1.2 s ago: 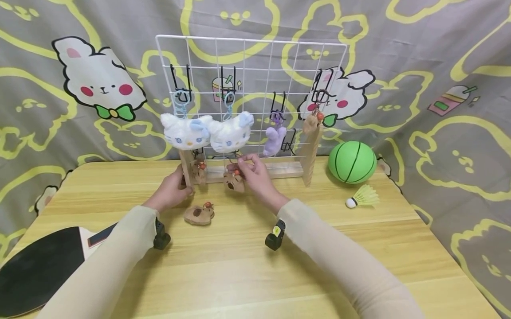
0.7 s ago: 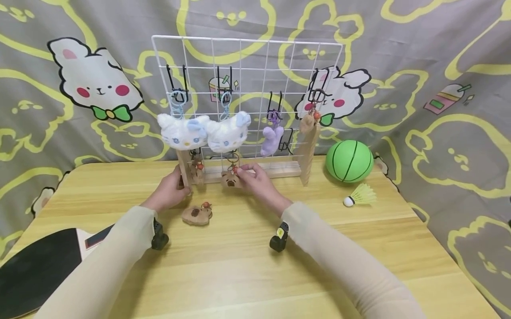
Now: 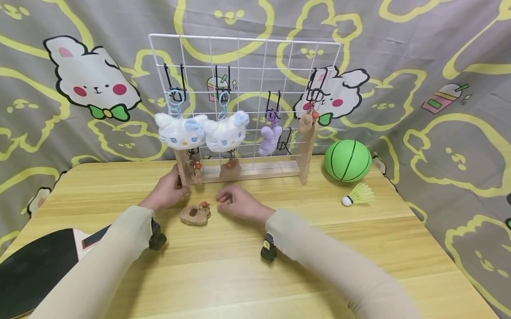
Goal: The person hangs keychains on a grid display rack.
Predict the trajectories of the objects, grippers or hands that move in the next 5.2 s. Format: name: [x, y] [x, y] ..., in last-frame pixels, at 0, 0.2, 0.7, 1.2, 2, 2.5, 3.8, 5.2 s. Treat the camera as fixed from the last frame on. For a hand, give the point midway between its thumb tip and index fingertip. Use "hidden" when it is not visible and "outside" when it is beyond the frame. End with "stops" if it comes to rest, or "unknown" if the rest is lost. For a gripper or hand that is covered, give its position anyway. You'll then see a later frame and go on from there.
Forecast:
brown capybara plush keychain: [194, 215] [193, 215] [187, 217] [185, 215] [183, 214] [183, 214] [215, 220] [279, 174]
right hand: [216, 205] [204, 213] [201, 219] [195, 219] [189, 217] [193, 221] [232, 217] [294, 164]

